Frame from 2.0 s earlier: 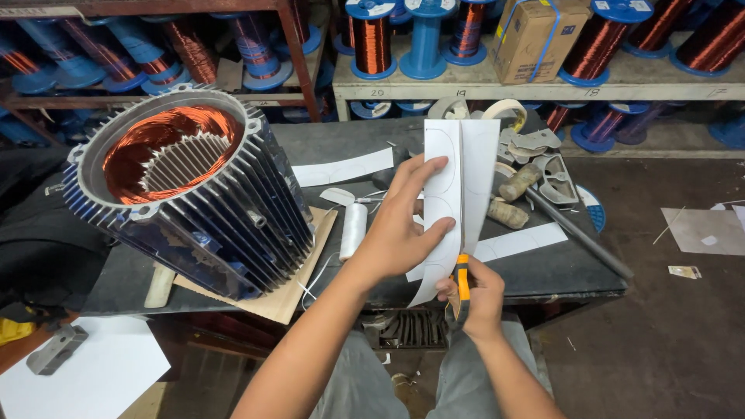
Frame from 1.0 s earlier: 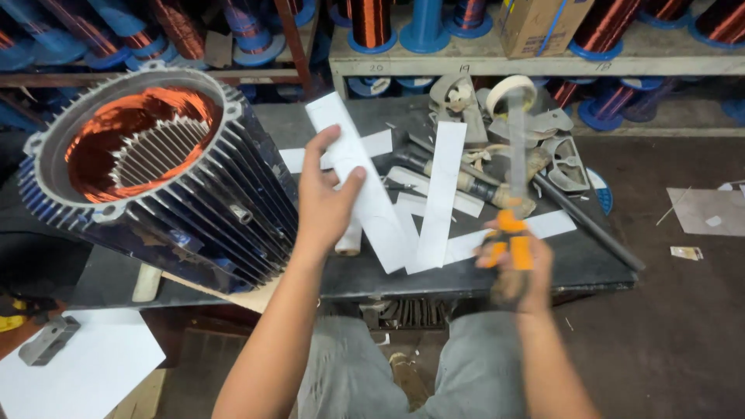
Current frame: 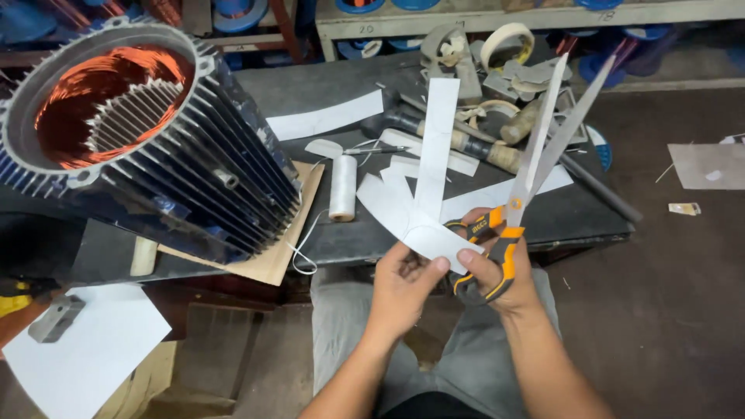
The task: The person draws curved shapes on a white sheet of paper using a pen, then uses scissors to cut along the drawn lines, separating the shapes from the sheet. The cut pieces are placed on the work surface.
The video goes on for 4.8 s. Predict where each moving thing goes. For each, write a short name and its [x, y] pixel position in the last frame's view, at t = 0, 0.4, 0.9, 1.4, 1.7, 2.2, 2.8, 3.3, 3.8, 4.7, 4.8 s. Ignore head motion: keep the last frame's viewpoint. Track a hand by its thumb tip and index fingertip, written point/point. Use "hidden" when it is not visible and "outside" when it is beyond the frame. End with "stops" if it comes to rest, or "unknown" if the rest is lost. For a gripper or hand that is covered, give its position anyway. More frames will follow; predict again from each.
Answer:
orange-handled scissors: [517, 205] [501, 259] [482, 264] [479, 263] [479, 264] [478, 265] [477, 268] [475, 271] [473, 274] stops
white paper strip with drawn curves: [413, 227] [381, 225] [389, 229] [386, 232] [386, 230] [387, 223] [389, 219] [391, 211] [394, 199] [389, 186] [390, 186]
left hand: [447, 264]/[443, 243] [451, 235]/[442, 226] [460, 233]/[453, 237] [457, 234]/[453, 237] [457, 234]/[453, 236] [455, 232]/[449, 229] [455, 236]/[445, 229] [451, 236]/[440, 230] [446, 235]/[436, 228] [441, 237]/[432, 224] [440, 237]/[430, 228]
right hand: [462, 254]/[469, 221] [498, 292]/[477, 278] [475, 339]/[461, 288] [470, 336]/[457, 287] [468, 337]/[459, 291] [463, 336]/[458, 293] [464, 340]/[455, 298] [463, 340]/[456, 299] [462, 343]/[458, 301] [463, 347]/[458, 308] [463, 348]/[458, 308]

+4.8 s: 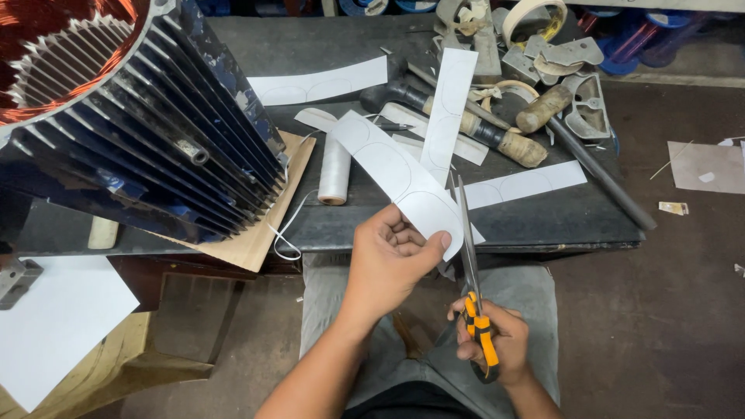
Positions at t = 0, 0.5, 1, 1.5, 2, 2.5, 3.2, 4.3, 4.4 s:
white paper strip with drawn curves: [396, 172] [406, 163] [402, 167] [400, 171] [404, 164] [402, 127] [411, 120] [414, 132] [412, 139]
left hand: [447, 236]/[436, 224] [447, 235]/[434, 230] [449, 237]/[440, 230] [447, 236]/[434, 235] [445, 236]/[426, 237] [443, 232]/[387, 168] [439, 233]/[416, 171] [444, 243]/[420, 165] [439, 229]/[419, 156]

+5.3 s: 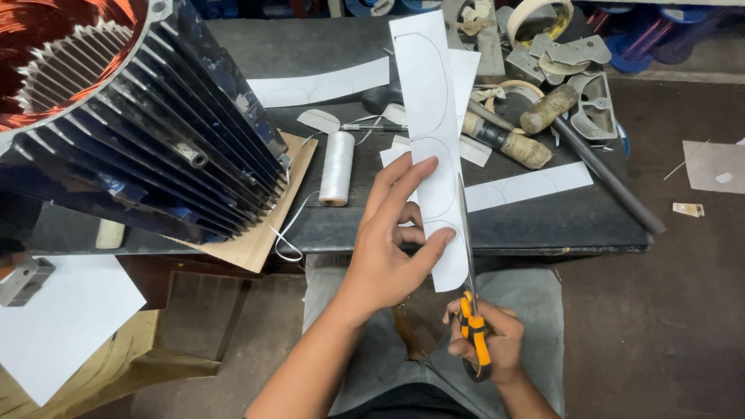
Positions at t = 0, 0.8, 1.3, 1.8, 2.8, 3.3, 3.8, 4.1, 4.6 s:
orange-handled scissors: [469, 277] [473, 278] [478, 275] [477, 274] [484, 274] [483, 273] [486, 273] [488, 272] [498, 267]
white paper strip with drawn curves: [433, 149] [443, 159] [453, 176] [450, 181] [462, 211] [460, 210] [465, 230] [467, 230] [473, 264]
left hand: [446, 231]/[432, 167] [455, 242]/[442, 176] [463, 257]/[451, 189] [462, 237]/[454, 168] [463, 212]/[466, 166] [462, 214]/[463, 163] [467, 236]/[472, 186] [467, 239]/[472, 188] [472, 265]/[485, 209]
right hand: [448, 350]/[448, 309] [449, 346]/[450, 314] [452, 337]/[456, 304] [454, 343]/[456, 313] [454, 336]/[462, 314] [453, 335]/[464, 322] [454, 334]/[464, 318] [454, 334]/[465, 321] [461, 328]/[476, 313]

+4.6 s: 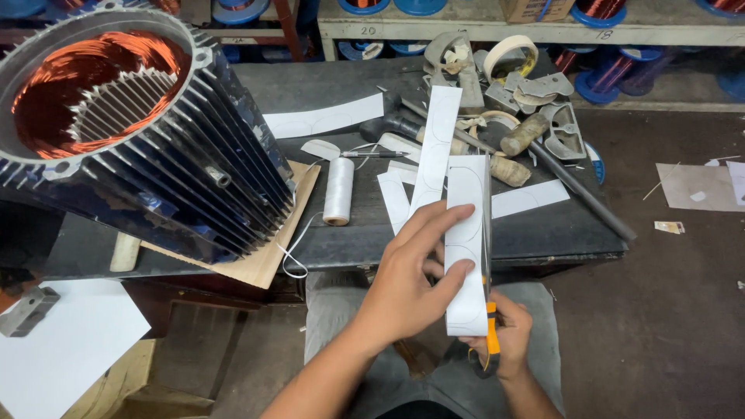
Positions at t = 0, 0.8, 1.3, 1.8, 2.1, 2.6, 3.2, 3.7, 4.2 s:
white paper strip with drawn curves: [464, 262] [468, 270] [465, 269] [452, 277] [455, 281] [459, 303] [452, 304] [437, 310] [422, 312]
left hand: [464, 263]/[472, 213] [470, 275]/[474, 208] [466, 274]/[473, 208] [454, 285]/[470, 218] [455, 288]/[474, 221] [463, 301]/[479, 233] [455, 305]/[476, 236] [441, 307]/[471, 241] [430, 306]/[466, 246]
right hand: [459, 332]/[472, 319] [457, 333]/[467, 317] [459, 326]/[465, 312] [474, 351]/[467, 304] [487, 355]/[464, 304] [475, 345]/[463, 307] [475, 347]/[469, 324] [474, 354]/[458, 303] [478, 360]/[461, 310]

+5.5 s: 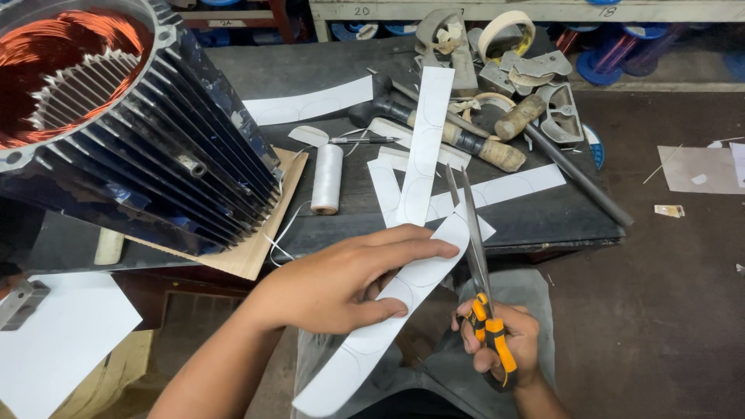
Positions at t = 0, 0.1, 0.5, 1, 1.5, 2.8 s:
orange-handled scissors: [480, 279] [479, 281] [475, 282] [473, 282] [470, 287] [463, 281]
white paper strip with drawn curves: [390, 314] [380, 317] [373, 315] [358, 312] [336, 316] [339, 327]
left hand: [400, 307]/[454, 250] [396, 308]/[450, 253] [391, 308]/[447, 255] [381, 305]/[440, 253] [366, 306]/[430, 260] [372, 318]/[437, 269]
right hand: [479, 364]/[460, 313] [480, 366]/[461, 314] [478, 370]/[458, 317] [478, 368]/[459, 320] [480, 374]/[458, 325] [472, 367]/[445, 317]

